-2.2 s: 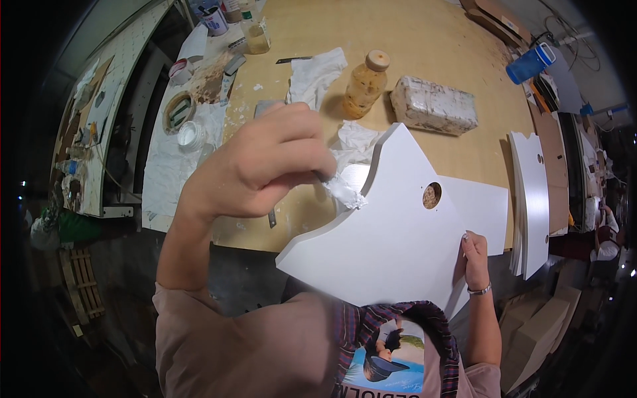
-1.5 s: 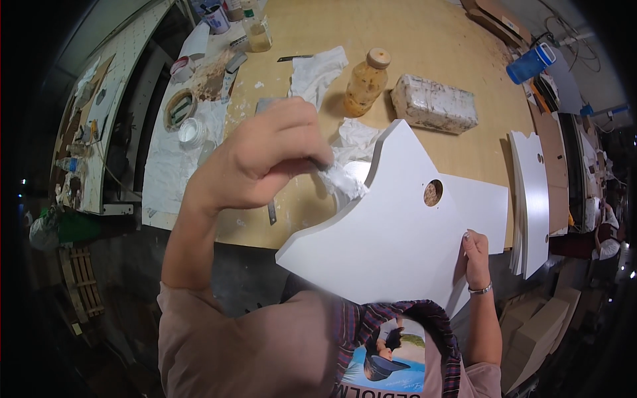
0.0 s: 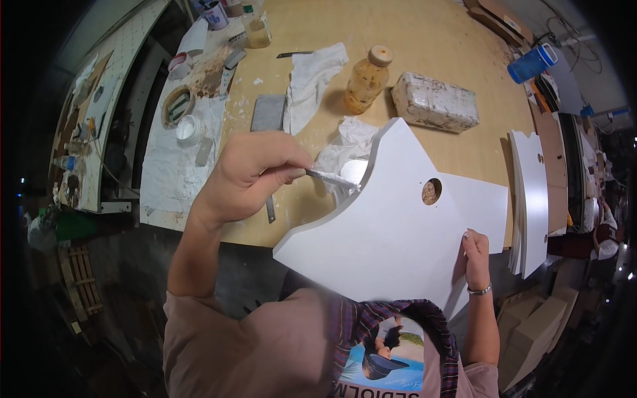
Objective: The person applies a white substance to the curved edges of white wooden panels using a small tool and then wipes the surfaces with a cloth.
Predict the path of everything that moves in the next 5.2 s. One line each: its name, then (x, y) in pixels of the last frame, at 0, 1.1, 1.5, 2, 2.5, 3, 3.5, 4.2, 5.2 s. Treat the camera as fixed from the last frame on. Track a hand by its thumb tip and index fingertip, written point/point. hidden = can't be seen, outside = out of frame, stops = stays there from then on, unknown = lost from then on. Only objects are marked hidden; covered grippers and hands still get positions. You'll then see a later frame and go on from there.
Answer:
white wooden panel with curved edge and holes: (395, 245) (398, 246) (416, 246) (425, 251) (415, 254) (410, 248) (406, 243) (395, 246) (533, 203)
small metal scraper coated in white paste: (329, 178) (343, 166) (259, 116) (210, 128) (182, 136) stops
crumpled white cloth: (348, 144) (348, 144) (348, 144) (348, 144) (335, 147) (331, 152) (390, 122) (458, 140) (417, 207)
left hand: (291, 170)/(306, 165) (308, 166)/(314, 161) (250, 119)/(254, 121) (184, 130)/(179, 126) (314, 154)/(321, 149) (292, 157)/(306, 152) (359, 131)/(378, 108) (423, 145)/(435, 120) (374, 199)/(375, 188)
right hand: (467, 231)/(469, 251) (467, 232)/(467, 252) (473, 238)/(475, 256) (481, 251)/(482, 270) (480, 250)/(480, 270) (474, 251)/(475, 269) (472, 248)/(467, 267) (462, 262)/(458, 275) (560, 200)/(556, 209)

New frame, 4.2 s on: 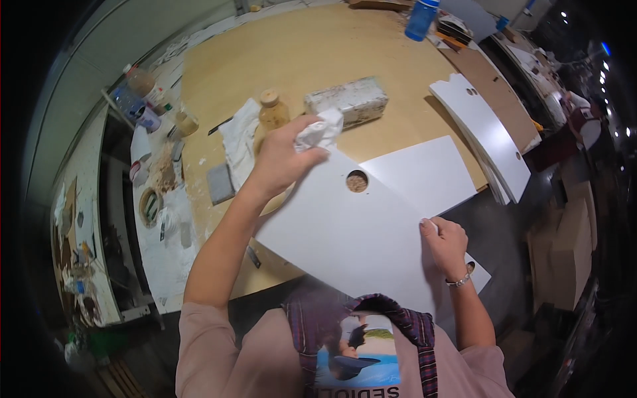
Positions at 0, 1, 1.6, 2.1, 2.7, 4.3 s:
white wooden panel with curved edge and holes: (363, 239) (485, 132) stops
white wooden panel with curved edge and holes: (418, 177) (418, 177) (418, 177) (418, 177) (418, 177) (371, 207)
crumpled white cloth: (320, 131) (349, 201) (469, 161) (462, 184) (362, 170) (297, 241)
left hand: (320, 149)/(320, 125) (326, 210)/(322, 201) (455, 195)/(460, 171) (446, 204)/(452, 199) (345, 201)/(343, 183) (305, 249)/(295, 248)
right hand: (422, 220)/(432, 233) (506, 112)/(509, 122) (464, 157)/(461, 152) (451, 172)/(449, 165) (451, 172)/(450, 168) (393, 174)/(398, 163)

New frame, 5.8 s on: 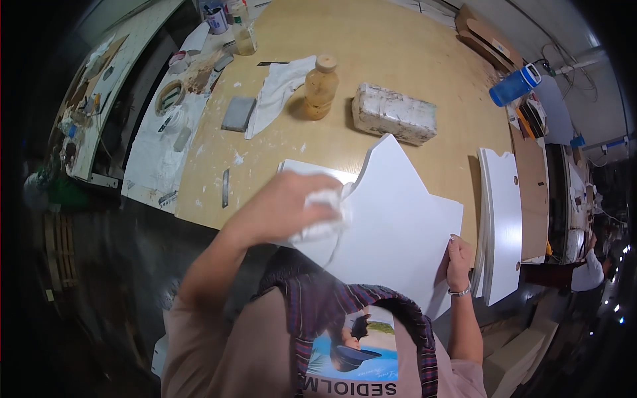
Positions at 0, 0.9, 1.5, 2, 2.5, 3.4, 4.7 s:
white wooden panel with curved edge and holes: (388, 234) (384, 235) (383, 232) (377, 234) (377, 232) (375, 232) (360, 230)
crumpled white cloth: (323, 217) (347, 150) (348, 156) (340, 160) (341, 161) (334, 162) (253, 149)
left hand: (320, 200)/(328, 178) (366, 145)/(364, 138) (367, 152)/(370, 147) (359, 159)/(360, 154) (357, 154)/(360, 152) (346, 140)/(344, 144) (256, 192)/(276, 190)
right hand: (453, 236)/(456, 253) (461, 245)/(461, 264) (466, 253)/(463, 271) (466, 254)/(462, 272) (466, 249)/(463, 267) (456, 235)/(456, 256) (441, 247)/(432, 259)

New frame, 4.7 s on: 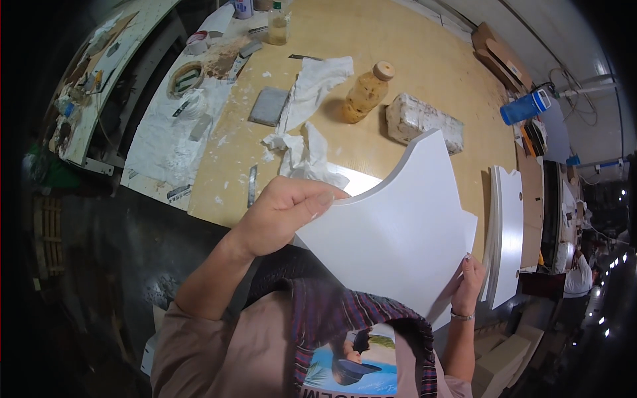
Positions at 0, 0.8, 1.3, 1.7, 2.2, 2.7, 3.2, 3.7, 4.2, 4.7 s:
white wooden panel with curved edge and holes: (403, 239) (426, 241) (433, 237) (424, 235) (478, 231) (443, 209) (409, 217) (417, 263) (412, 240) (409, 242)
crumpled white cloth: (304, 159) (304, 159) (304, 159) (304, 159) (304, 159) (304, 159) (297, 150) (430, 176) (339, 162) (334, 168)
left hand: (331, 201)/(349, 199) (379, 187)/(396, 196) (388, 176)/(409, 189) (426, 184)/(440, 132) (472, 180)/(457, 144) (432, 145)/(402, 132) (310, 180)/(314, 166) (399, 197)/(424, 185) (352, 129)/(358, 122) (364, 133)/(368, 131)
right hand: (468, 256)/(457, 266) (471, 256)/(465, 269) (477, 252)/(471, 266) (477, 243)/(468, 256) (453, 247)/(435, 260) (489, 237)/(485, 257) (478, 237)/(476, 258) (467, 236)/(466, 256) (477, 251)/(464, 261) (477, 254)/(464, 264)

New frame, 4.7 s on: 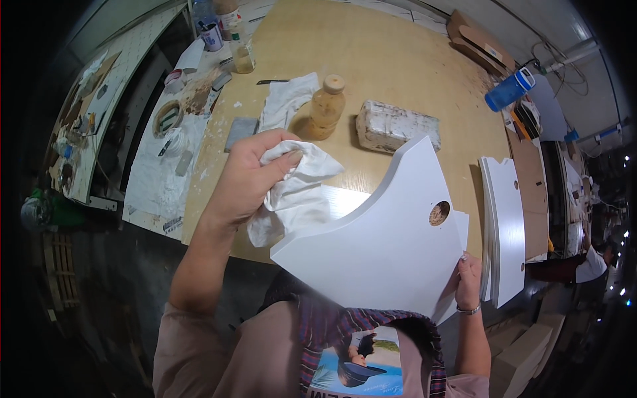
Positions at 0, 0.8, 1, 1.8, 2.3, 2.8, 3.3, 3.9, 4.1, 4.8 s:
white wooden panel with curved edge and holes: (390, 251) (406, 266) (412, 267) (426, 277) (393, 262) (388, 260) (386, 267) (377, 261) (378, 262) (388, 272)
small metal scraper coated in white paste: (165, 146) (165, 146) (165, 146) (165, 146) (165, 146) (165, 146) (161, 170) (166, 203) stops
crumpled white cloth: (296, 189) (322, 179) stops
left hand: (299, 157)/(305, 152) (338, 224)/(354, 202) (361, 253)/(379, 231) (379, 249)/(390, 242) (332, 253)/(346, 238) (166, 154)/(165, 150) (156, 175)/(158, 177) (159, 208)/(162, 209) stops
right hand: (464, 256)/(452, 268) (457, 261)/(450, 266) (467, 271)/(461, 286) (475, 294)/(463, 306) (458, 264)/(453, 278) (440, 259)/(437, 258) (436, 265)/(433, 269) (427, 253)/(422, 257) (427, 257)/(423, 258) (439, 267)/(436, 266)

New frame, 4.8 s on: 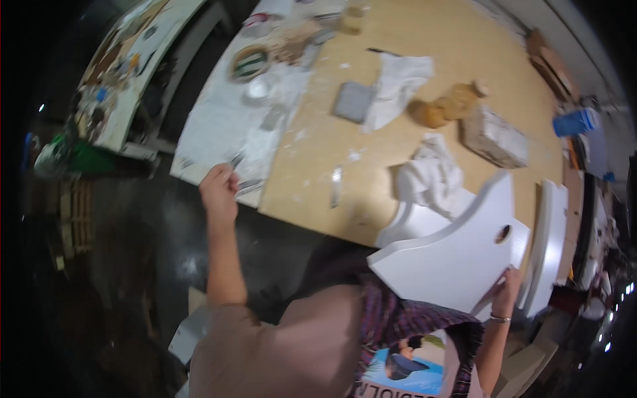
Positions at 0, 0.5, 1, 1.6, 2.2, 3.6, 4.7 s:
small metal scraper coated in white paste: (240, 158) (483, 214) (520, 225) (522, 219) (529, 217) (515, 216) (518, 227)
left hand: (229, 167)/(233, 167) (445, 189)/(457, 183) (492, 205)/(506, 200) (493, 205)/(508, 202) (501, 204)/(516, 201) (490, 195)/(506, 195) (490, 206)/(508, 203)
right hand: (505, 271)/(501, 269) (517, 271)/(506, 285) stops

